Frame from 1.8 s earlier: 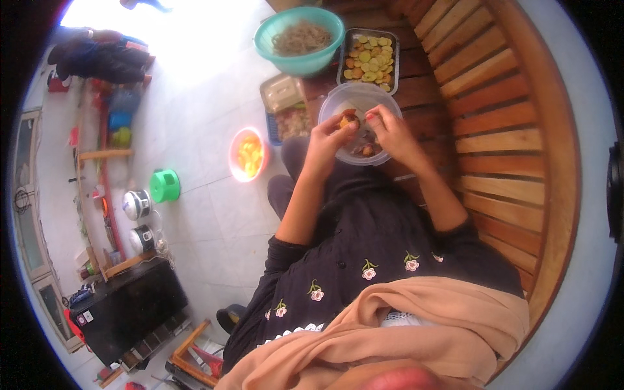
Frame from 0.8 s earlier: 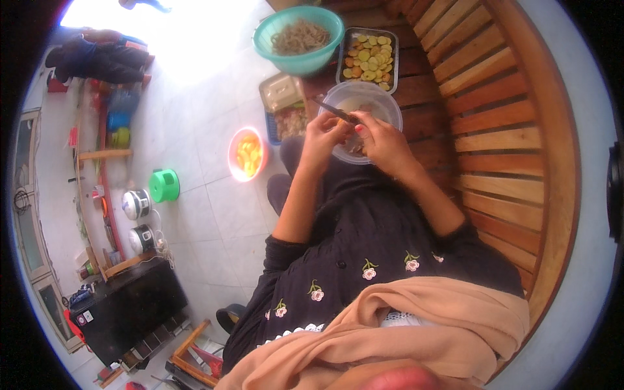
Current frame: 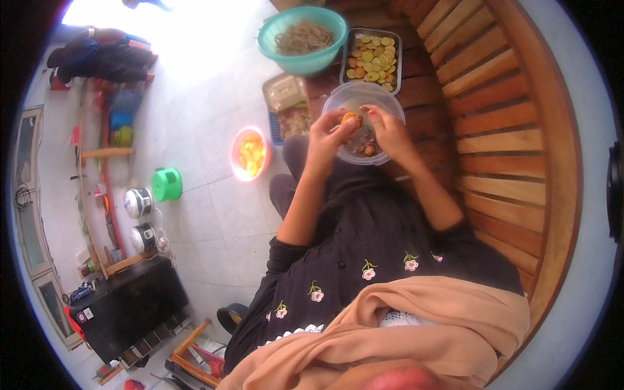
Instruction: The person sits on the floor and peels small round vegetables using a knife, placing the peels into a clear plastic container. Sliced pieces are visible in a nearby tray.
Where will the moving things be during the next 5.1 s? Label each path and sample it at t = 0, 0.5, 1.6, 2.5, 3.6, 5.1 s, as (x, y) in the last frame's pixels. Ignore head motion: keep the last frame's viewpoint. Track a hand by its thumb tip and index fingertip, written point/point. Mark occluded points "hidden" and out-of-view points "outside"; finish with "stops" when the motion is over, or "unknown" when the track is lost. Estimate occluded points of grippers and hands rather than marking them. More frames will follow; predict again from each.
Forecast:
kitchen knife with brown handle: (369, 117) (359, 110) (354, 114) (364, 113) (346, 116) (364, 112)
left hand: (350, 121)/(349, 114) (349, 116)/(350, 109) (349, 116)/(349, 112) (346, 118)/(339, 99) (343, 120)/(342, 105) (342, 118)/(347, 110)
right hand: (369, 112)/(364, 107) (367, 117)/(362, 109) (365, 121)/(360, 112) (366, 118)/(356, 105) (360, 124)/(351, 106) (367, 116)/(357, 105)

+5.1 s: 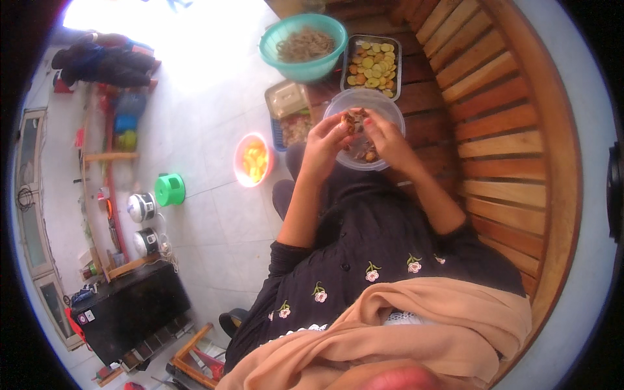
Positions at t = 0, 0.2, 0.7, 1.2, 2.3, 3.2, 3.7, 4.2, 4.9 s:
kitchen knife with brown handle: (365, 119) (346, 120) (362, 120) (368, 111) (372, 115) (362, 123) (366, 117) (369, 114) (399, 132)
left hand: (343, 124)/(348, 117) (341, 122)/(346, 115) (350, 128)/(349, 118) (348, 126)/(349, 118) (346, 124)/(350, 116) (349, 126)/(348, 115) (344, 123)/(345, 112) (350, 123)/(349, 112) (364, 139)/(356, 135)
right hand: (367, 122)/(358, 112) (360, 129)/(352, 114) (367, 123)/(358, 112) (371, 116)/(363, 108) (371, 117)/(365, 108) (369, 127)/(359, 115) (368, 120)/(361, 111) (367, 116)/(363, 105) (375, 123)/(391, 126)

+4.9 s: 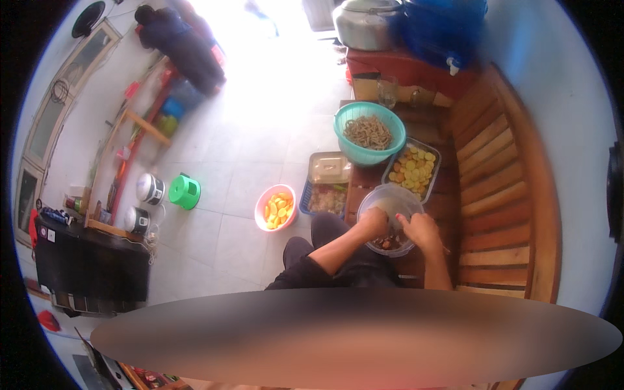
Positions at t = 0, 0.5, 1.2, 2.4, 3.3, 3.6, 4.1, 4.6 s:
kitchen knife with brown handle: (417, 231) (407, 219) (406, 220) (415, 221) (427, 213) (417, 215) (387, 211) (398, 214)
small round yellow vegetable with brown skin: hidden hidden hidden hidden hidden (396, 218) (384, 211) (384, 211)
left hand: (385, 228)/(379, 223) (382, 225)/(380, 219) (377, 211)/(375, 205) (400, 225)/(403, 213) (402, 237)/(406, 229) (396, 224)/(399, 215) (385, 212)/(388, 204) (385, 217)/(387, 206)
right hand: (401, 218)/(412, 225) (397, 217)/(400, 218) (386, 211)/(390, 202) (410, 223)/(411, 217) (432, 225)/(429, 220) (417, 218)/(413, 211) (394, 221)/(394, 205) (399, 220)/(395, 206)

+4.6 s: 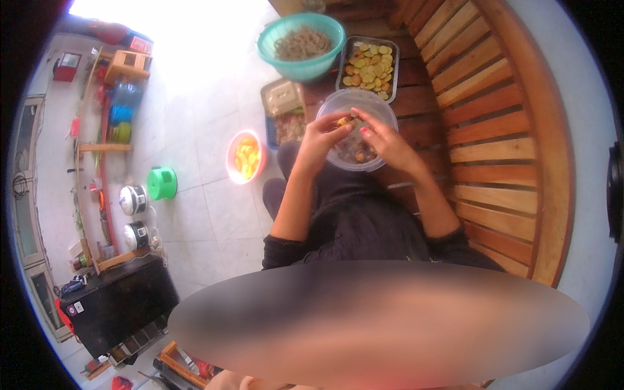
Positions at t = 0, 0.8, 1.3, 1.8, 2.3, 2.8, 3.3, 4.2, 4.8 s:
kitchen knife with brown handle: (361, 122) (359, 125) (370, 122) (360, 126) (371, 125) (346, 121) (360, 125) (353, 118) (359, 123)
small round yellow vegetable with brown skin: (345, 122) (340, 117) (342, 119) (346, 121) (339, 119) (334, 122) (340, 119) (339, 123) (331, 122)
left hand: (347, 129)/(347, 116) (341, 120)/(337, 112) (339, 119)/(343, 109) (345, 125)/(345, 113) (336, 121)/(337, 111) (338, 124)/(336, 113) (336, 119)/(336, 113) (339, 128)/(338, 117) (325, 119)/(328, 113)
right hand: (365, 128)/(356, 113) (362, 127)/(354, 114) (370, 120)/(367, 109) (360, 132)/(350, 112) (369, 125)/(367, 112) (355, 131)/(350, 115) (359, 131)/(352, 115) (359, 125)/(355, 115) (360, 124)/(361, 126)

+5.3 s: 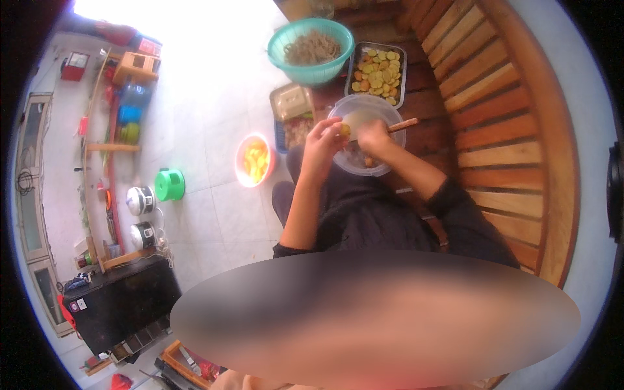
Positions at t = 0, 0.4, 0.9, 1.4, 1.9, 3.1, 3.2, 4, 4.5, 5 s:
kitchen knife with brown handle: (380, 131) (380, 127) (385, 133) (359, 112) (353, 123) (351, 105) (353, 103) (369, 98) (392, 64) (396, 109)
small round yellow vegetable with brown skin: (342, 130) (344, 133) (341, 126) (344, 121) (343, 120) (353, 120) (355, 121) (364, 114) hidden hidden
left hand: (337, 125)/(340, 120) (339, 129)/(342, 123) (337, 124)/(339, 117) (342, 124)/(339, 114) (345, 124)/(344, 115) (347, 127)/(351, 119) (349, 125)/(352, 118) (347, 117)/(350, 112) (379, 146)/(382, 139) (368, 139)/(367, 136)
right hand: (361, 143)/(364, 138) (363, 135)/(361, 131) (394, 140)/(393, 135) (370, 126)/(357, 117) (360, 129)/(349, 114) (358, 115)/(349, 116) (362, 114)/(350, 120) (361, 114)/(358, 103) (382, 65)/(385, 59) (389, 120)/(380, 115)

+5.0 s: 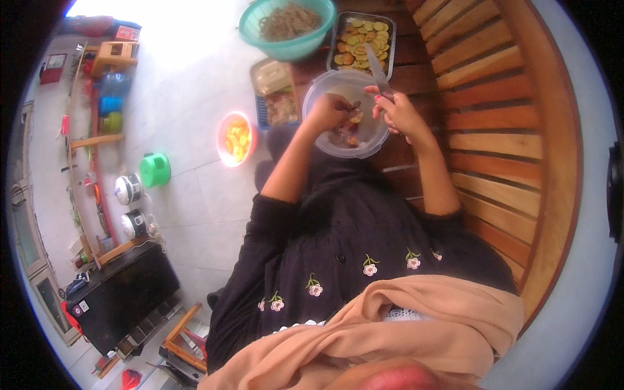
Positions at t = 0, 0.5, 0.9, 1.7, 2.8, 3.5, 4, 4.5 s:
kitchen knife with brown handle: (383, 85) (382, 83) (383, 83) (377, 84) (358, 98) (349, 87) (359, 94) (362, 95)
small round orange-brown vegetable: hidden hidden hidden (351, 104) (335, 98) stops
left hand: (353, 116)/(351, 112) (348, 100)/(344, 89) (359, 141)/(363, 132) (357, 116)/(353, 101) (334, 105)/(334, 89) (332, 103)/(329, 90) (330, 99)/(330, 91) (337, 103)/(338, 95)
right hand: (374, 97)/(365, 90) (374, 94)/(366, 89) (373, 92)/(365, 88) (380, 85)/(363, 90) (361, 99)/(355, 91) (353, 99)/(352, 86) (355, 100)/(351, 91) (358, 94)/(352, 88)

